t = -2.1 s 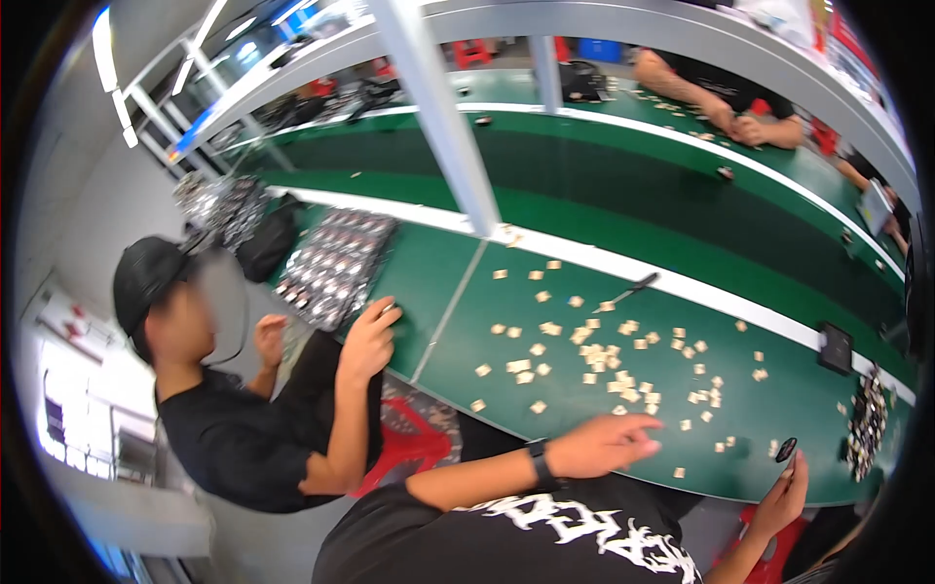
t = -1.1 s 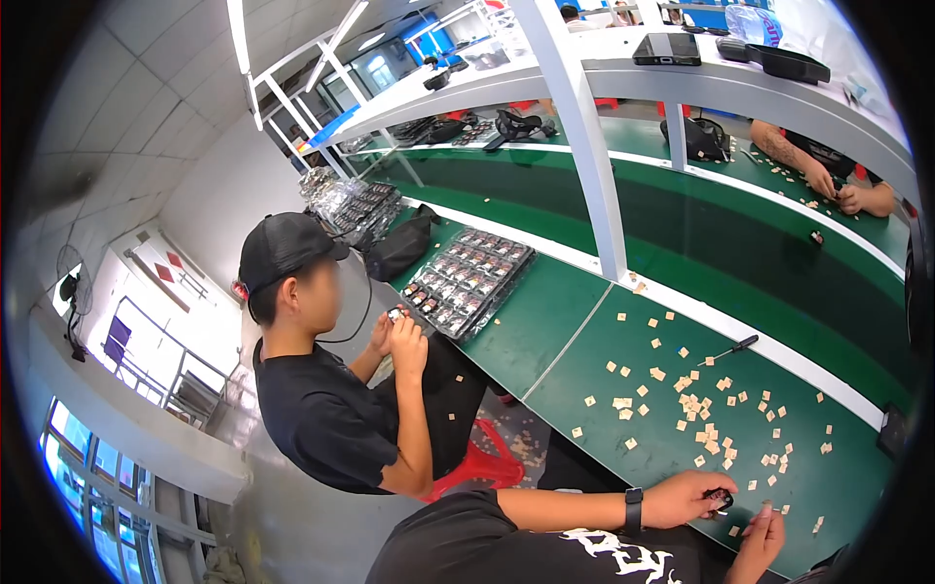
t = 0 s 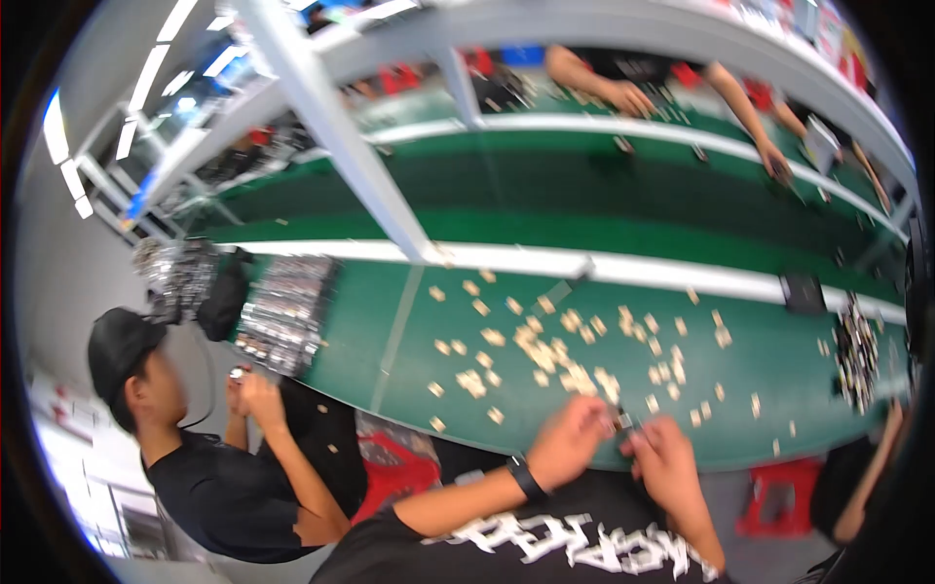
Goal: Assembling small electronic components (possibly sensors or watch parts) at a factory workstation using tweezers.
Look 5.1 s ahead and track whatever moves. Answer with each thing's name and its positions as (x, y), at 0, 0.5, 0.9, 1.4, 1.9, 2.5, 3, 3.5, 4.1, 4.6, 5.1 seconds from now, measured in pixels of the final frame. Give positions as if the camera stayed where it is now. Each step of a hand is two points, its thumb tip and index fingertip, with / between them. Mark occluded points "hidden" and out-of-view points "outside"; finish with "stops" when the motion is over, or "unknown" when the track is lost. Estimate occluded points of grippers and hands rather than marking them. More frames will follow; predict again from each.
black smartwatch module with battery: (621, 422) (599, 414) (602, 415) (597, 415) (599, 414) (595, 418) (589, 416) (592, 416) (361, 359) (359, 359) (354, 352)
metal tweezers: (636, 428) (622, 419) (618, 428) (617, 426) (619, 423) (639, 416) (674, 418) (706, 419) (775, 409) stops
left hand: (602, 420)/(602, 409) (593, 418)/(601, 403) (590, 415)/(602, 394) (594, 424)/(601, 398) (595, 424)/(605, 403) (590, 427)/(604, 404) (583, 422)/(599, 400) (584, 428)/(602, 400) (373, 359)/(364, 346) (361, 353)/(351, 346) (357, 343)/(346, 342)
right hand: (637, 439)/(640, 438) (613, 430)/(621, 433) (612, 433)/(620, 435) (610, 436)/(612, 429) (612, 423)/(608, 418) (606, 417)/(623, 417) (604, 419)/(610, 413) (711, 411)/(709, 410) (771, 405)/(775, 406) stops

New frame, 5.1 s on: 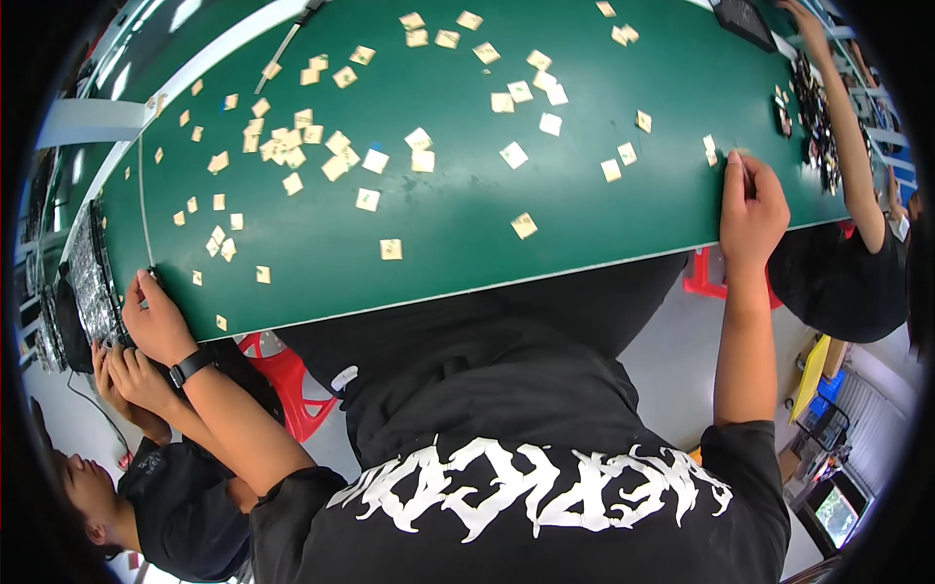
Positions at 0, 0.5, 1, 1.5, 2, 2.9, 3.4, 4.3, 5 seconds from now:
black smartwatch module with battery: (785, 121) (785, 121) (785, 121) (785, 121) (785, 121) (785, 121) (770, 118) (394, 169) (419, 184)
metal tweezers: (745, 175) (744, 179) (740, 178) (740, 184) (739, 178) hidden hidden (478, 153) (461, 182)
left hand: (142, 270)/(141, 274) (139, 273)/(136, 277) (141, 274)/(136, 278) (144, 277)/(137, 279) (152, 267)/(145, 272) (142, 273)/(137, 274) (141, 293)/(137, 278) (416, 179)/(416, 179) (427, 196)/(435, 162)
right hand: (735, 158)/(738, 163) (731, 160)/(733, 164) (730, 160)/(732, 162) (731, 165)/(732, 167) (733, 165)/(734, 166) (767, 127)/(800, 135) (755, 115)/(776, 111) (485, 179)/(477, 181) (464, 207)/(478, 212)

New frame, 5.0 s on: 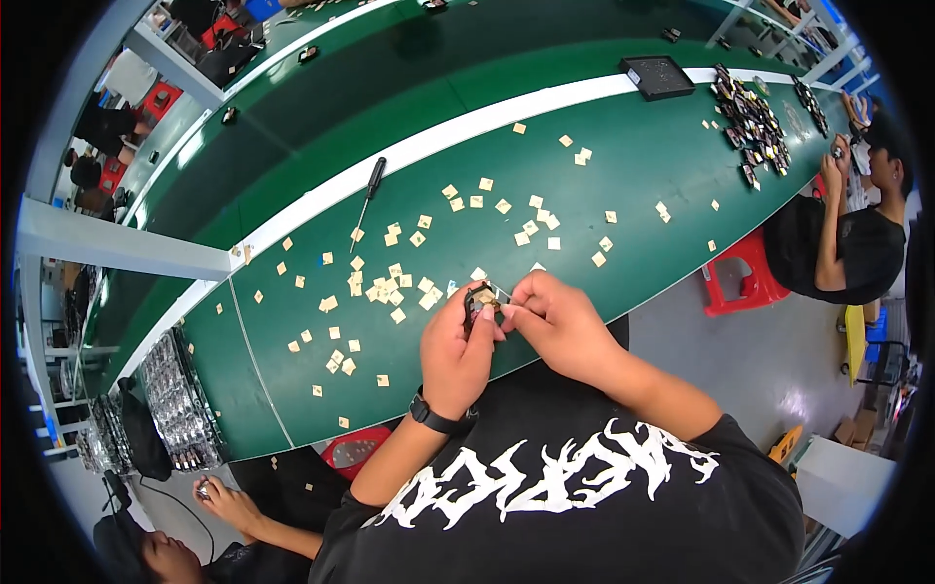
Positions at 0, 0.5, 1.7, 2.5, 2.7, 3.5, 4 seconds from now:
metal tweezers: (505, 296) (511, 305) (509, 314) (516, 306) (511, 307) (521, 303) (522, 276)
left hand: (487, 310)/(485, 286) (491, 317)/(492, 291) (480, 312)/(485, 277) (482, 310)/(487, 280) (480, 311)/(485, 282) (492, 315)/(498, 298) (492, 321)/(505, 308)
right hand: (512, 312)/(521, 313) (519, 317)/(531, 315) (512, 318)/(512, 319) (521, 314)/(524, 301) (511, 315)/(512, 305) (508, 310)/(504, 299) (508, 307)/(513, 295)

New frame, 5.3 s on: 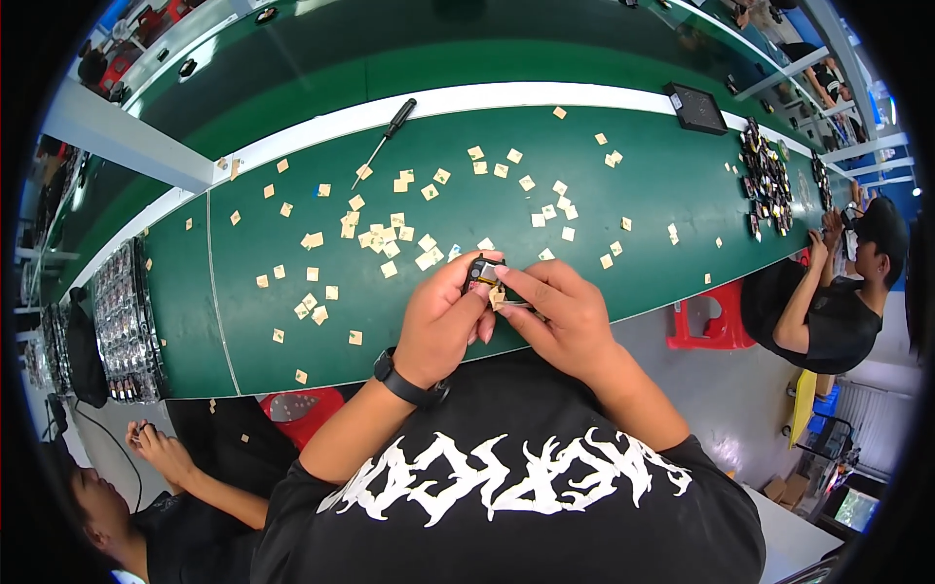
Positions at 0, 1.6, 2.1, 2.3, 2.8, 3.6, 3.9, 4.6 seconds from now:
black smartwatch module with battery: (485, 274) (468, 265) (465, 284) (373, 282) (201, 313) (137, 416) stops
black smartwatch module with battery: (755, 226) (755, 226) (754, 225) (756, 229) (760, 217) (373, 299) (391, 287) (424, 296)
metal tweezers: (516, 304) (670, 254) hidden hidden hidden (461, 280) (472, 274) (454, 292)
left hand: (481, 287)/(501, 262) (466, 267)/(480, 265) (462, 300)/(466, 274) (393, 299)/(383, 274) (209, 319)/(207, 317) (420, 309)/(424, 262) (418, 303)/(417, 267) (423, 306)/(424, 274)
right hand: (509, 310)/(502, 271) (668, 255)/(657, 272) (750, 235)/(769, 245) (744, 219)/(755, 230) (749, 222)/(749, 229) (445, 320)/(432, 269) (482, 280)/(472, 269) (468, 300)/(477, 297)

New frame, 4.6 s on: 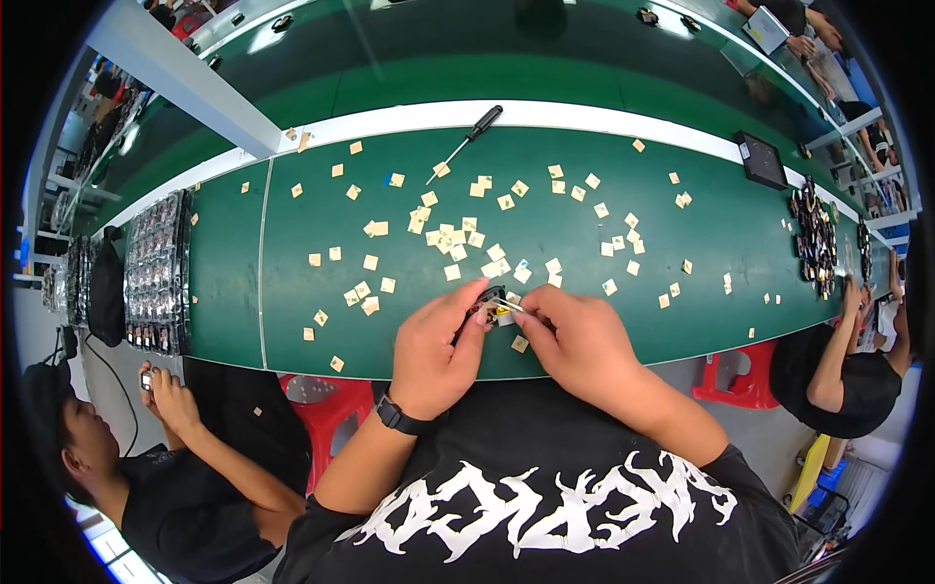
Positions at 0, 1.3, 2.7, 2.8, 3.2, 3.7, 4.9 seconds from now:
black smartwatch module with battery: (492, 304) (459, 299) (454, 295) (451, 295) (448, 301) (435, 308) (437, 308)
metal tweezers: (513, 307) (504, 302) (502, 285) (505, 280) (507, 287) (519, 316) (522, 296)
right hand: (526, 316)/(535, 315) (513, 315)/(520, 307) (495, 311)/(496, 291) (496, 310)/(494, 280) (506, 315)/(505, 298) (509, 322)/(488, 298) (499, 309)/(500, 297)

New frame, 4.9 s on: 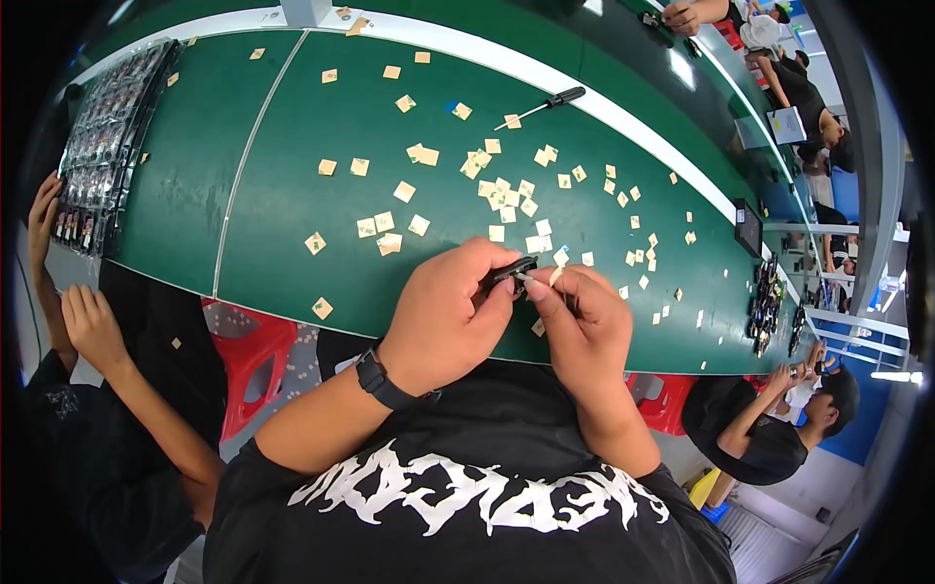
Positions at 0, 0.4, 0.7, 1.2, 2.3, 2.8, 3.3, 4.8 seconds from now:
black smartwatch module with battery: (510, 274) (513, 270) (510, 269) (505, 265) (476, 251) (478, 247) (437, 216) (242, 216)
black smartwatch module with battery: hidden hidden hidden hidden hidden hidden (750, 314) (510, 311)
metal tweezers: (561, 282) (577, 271) (571, 263) (565, 273) (665, 260) hidden hidden (529, 371)
left hand: (500, 284)/(511, 261) (503, 288)/(518, 259) (501, 286)/(516, 255) (492, 277)/(505, 251) (487, 253)/(486, 235) (488, 256)/(488, 223) (439, 234)/(433, 191) (231, 224)/(230, 182)
right hand: (533, 288)/(535, 276) (533, 275)/(538, 274) (528, 272)/(538, 269) (525, 271)/(529, 273) (663, 272)/(663, 261) (742, 320)/(754, 323) (746, 318)/(753, 315) (530, 328)/(524, 326)

